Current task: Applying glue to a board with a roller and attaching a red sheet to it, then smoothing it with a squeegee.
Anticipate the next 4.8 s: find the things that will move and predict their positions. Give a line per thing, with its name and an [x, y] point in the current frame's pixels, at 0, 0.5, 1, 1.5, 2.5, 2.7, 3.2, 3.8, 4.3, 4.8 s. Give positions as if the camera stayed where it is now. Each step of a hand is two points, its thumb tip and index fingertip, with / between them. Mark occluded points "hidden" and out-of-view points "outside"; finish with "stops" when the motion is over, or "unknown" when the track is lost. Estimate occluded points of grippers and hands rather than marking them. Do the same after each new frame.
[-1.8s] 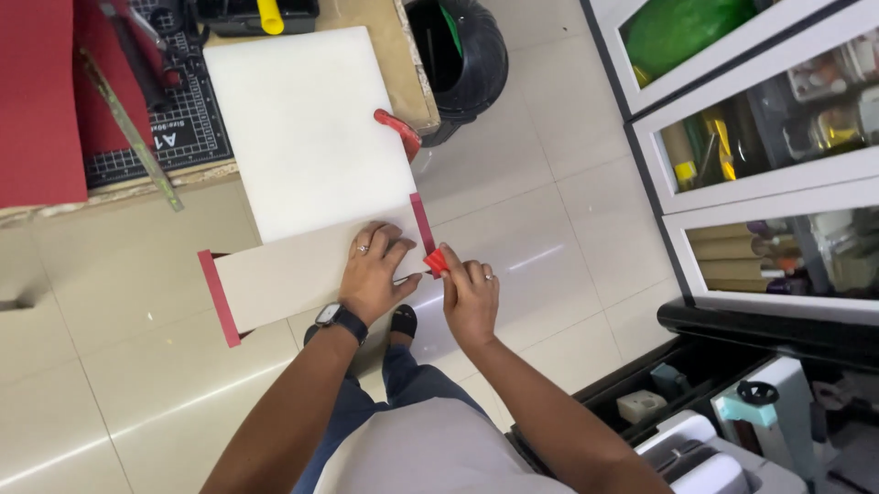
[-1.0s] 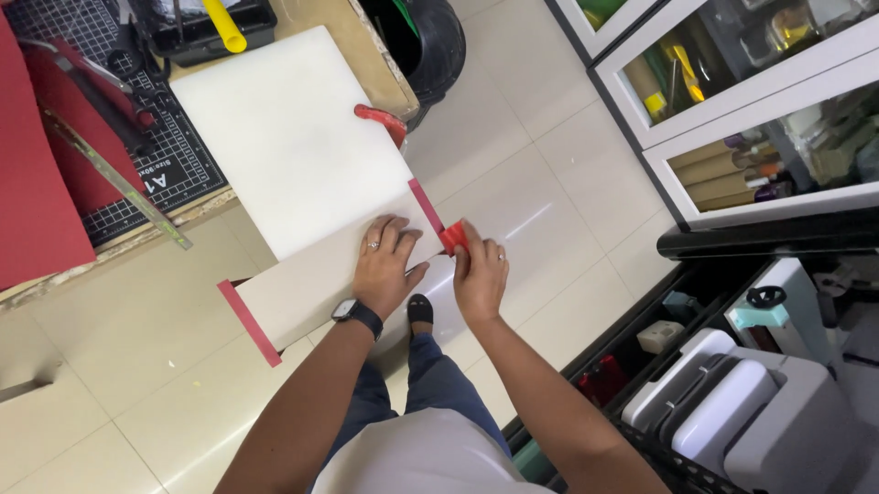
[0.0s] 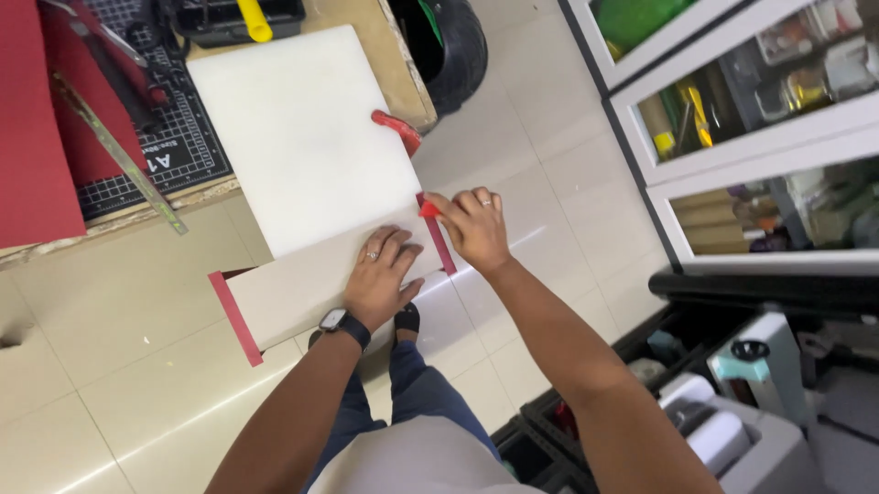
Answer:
red squeegee: [430, 209] [428, 203] [418, 187] [477, 190] [268, 250] [270, 248] [299, 295] [308, 327] [306, 328] [278, 213]
grey board box with red sides: [332, 279] [335, 275] [339, 272] [387, 248] stops
left hand: [419, 279]/[419, 249] [419, 277]/[419, 247] [364, 306]/[358, 237] [441, 281]/[448, 227] [292, 289]/[283, 272] [291, 289]/[283, 272] [270, 299]/[277, 267] [270, 306]/[275, 267] stops
right hand: [435, 217]/[426, 195] [440, 213]/[430, 203] [429, 192]/[414, 174] [475, 197]/[478, 165] [268, 247]/[259, 240] [271, 249]/[262, 238] [309, 296]/[297, 290] [311, 320]/[309, 320] [310, 322]/[301, 320] [282, 223]/[272, 206]

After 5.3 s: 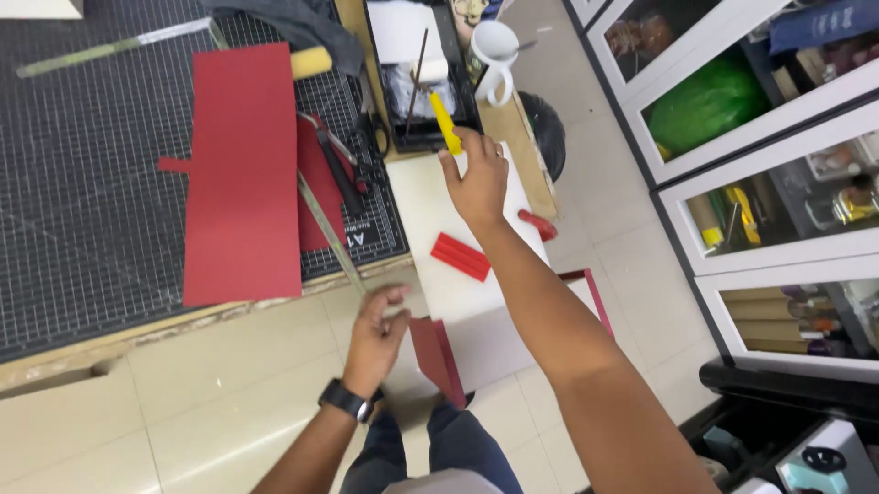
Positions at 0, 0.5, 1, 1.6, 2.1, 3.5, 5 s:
glue roller with yellow handle: [438, 107] [439, 92] [456, 66] [450, 56] [425, 45] [451, 66] [634, 351]
thin dark brush: [418, 75] [418, 75] [448, 83] [484, 140] [481, 133] stops
left hand: [404, 312]/[405, 287] [418, 112]/[410, 84] [432, 106]/[439, 89] [456, 159]/[460, 141] [451, 156]/[455, 136] [449, 158]/[454, 140] [488, 414]/[425, 349]
right hand: [443, 152]/[454, 131] [445, 117]/[450, 94] [482, 65]/[472, 55] [461, 63]/[454, 46] [431, 50]/[430, 40] [456, 64]/[457, 59] [648, 378]/[650, 350]

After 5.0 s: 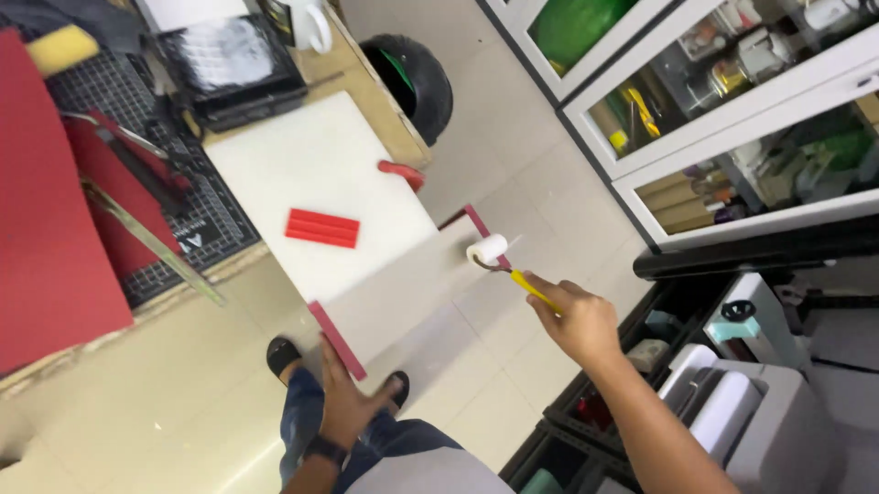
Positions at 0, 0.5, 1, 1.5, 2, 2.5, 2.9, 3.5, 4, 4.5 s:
glue roller with yellow handle: [518, 277] [521, 282] [511, 281] [468, 296] [440, 346] [393, 356] [387, 390] [380, 390] stops
left hand: [397, 381]/[318, 337] [385, 353]/[311, 330] stops
right hand: [534, 300]/[530, 273] [535, 301]/[530, 278] [522, 303]/[515, 282] [479, 320]/[474, 297] [457, 372]/[447, 347] [414, 385]/[401, 356] [411, 423]/[399, 392] [404, 419]/[395, 392] stops

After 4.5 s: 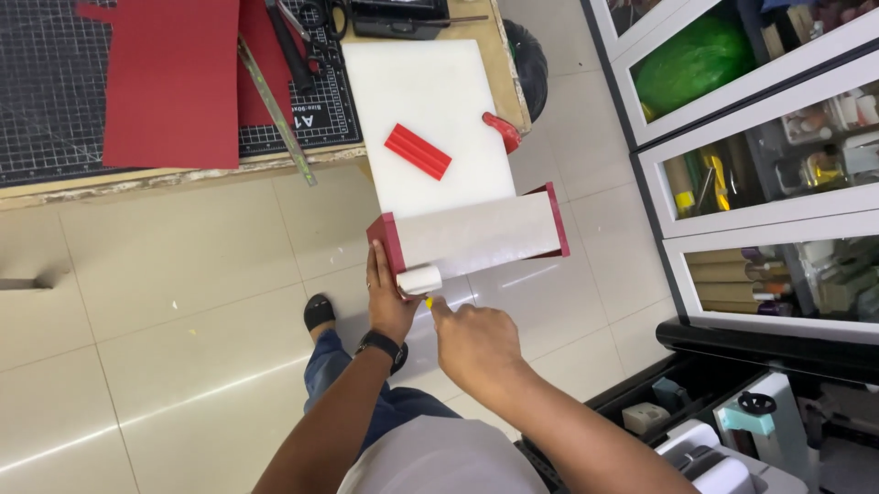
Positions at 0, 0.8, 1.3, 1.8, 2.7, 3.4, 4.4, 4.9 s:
glue roller with yellow handle: [429, 302] [416, 255] [422, 294] [419, 279] [458, 266] [561, 246] [584, 233] [617, 223]
left hand: [424, 290]/[373, 241] [420, 290]/[373, 243] [420, 290]/[373, 241] [418, 291]/[372, 243] [425, 291]/[374, 241] [434, 285]/[374, 239] [438, 284]/[377, 244] [444, 278]/[392, 247]
right hand: [446, 328]/[441, 310] [433, 281]/[428, 259] [446, 320]/[433, 301] [444, 308]/[428, 283] [490, 271]/[466, 269] [589, 252]/[568, 245] [609, 236]/[585, 231] [644, 225]/[622, 220]

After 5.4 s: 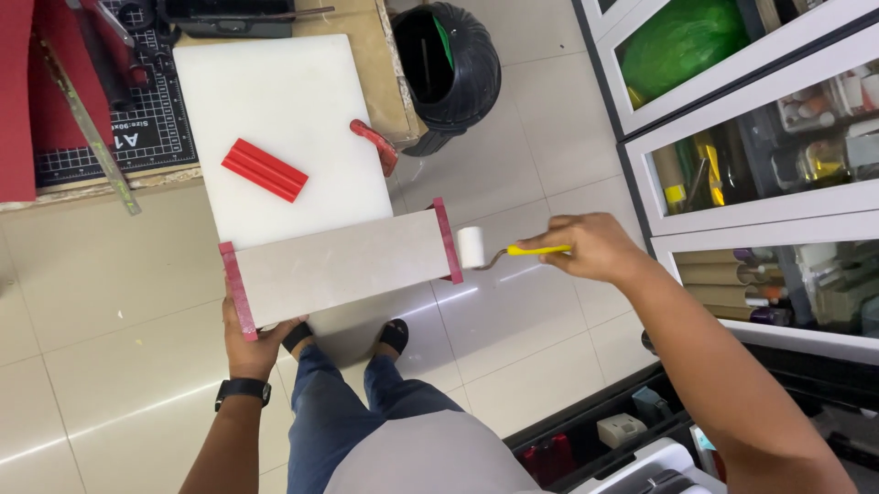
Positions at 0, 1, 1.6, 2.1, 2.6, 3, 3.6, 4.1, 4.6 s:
glue roller with yellow handle: [514, 250] [486, 291] [473, 257] [475, 262] [471, 245] [489, 252] [474, 236] [481, 225] [460, 223]
right hand: [544, 256]/[520, 245] [496, 318]/[492, 287] [483, 283]/[481, 253] [484, 289]/[482, 265] [478, 273]/[477, 250] [504, 279]/[492, 252] [503, 242]/[482, 236] [510, 231]/[487, 222] [492, 226]/[466, 218]

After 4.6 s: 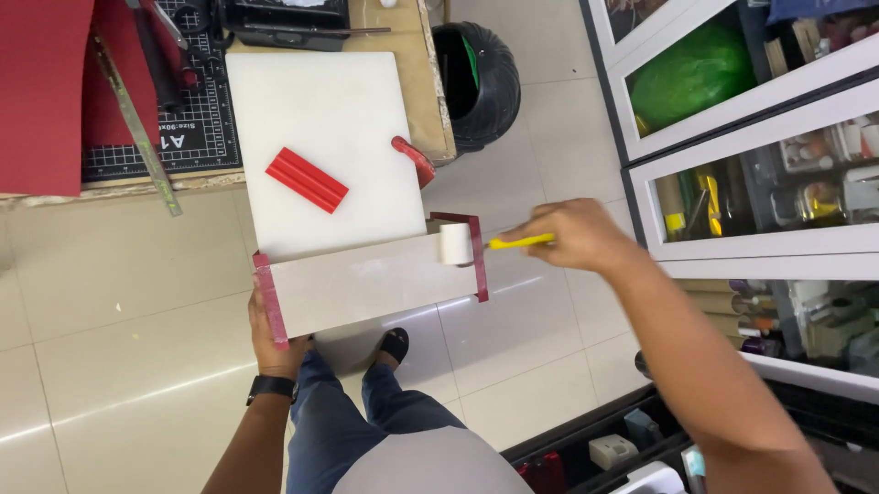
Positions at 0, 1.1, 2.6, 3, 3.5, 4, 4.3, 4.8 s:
glue roller with yellow handle: [496, 244] outside [406, 268] [398, 268] [308, 299] [425, 273] [434, 289] [482, 287]
left hand: [315, 317]/[256, 281] [307, 316]/[256, 277] [309, 313]/[262, 281] [320, 316]/[262, 278] [320, 318]/[264, 280] [318, 320]/[255, 277] [320, 323]/[254, 277] [329, 328]/[250, 281]
right hand: [527, 250]/[502, 240] [303, 4]/outside [433, 271]/[409, 264] [426, 278]/[412, 275] [345, 303]/[314, 301] [458, 280]/[439, 275] [467, 294]/[443, 291] [513, 290]/[486, 286]

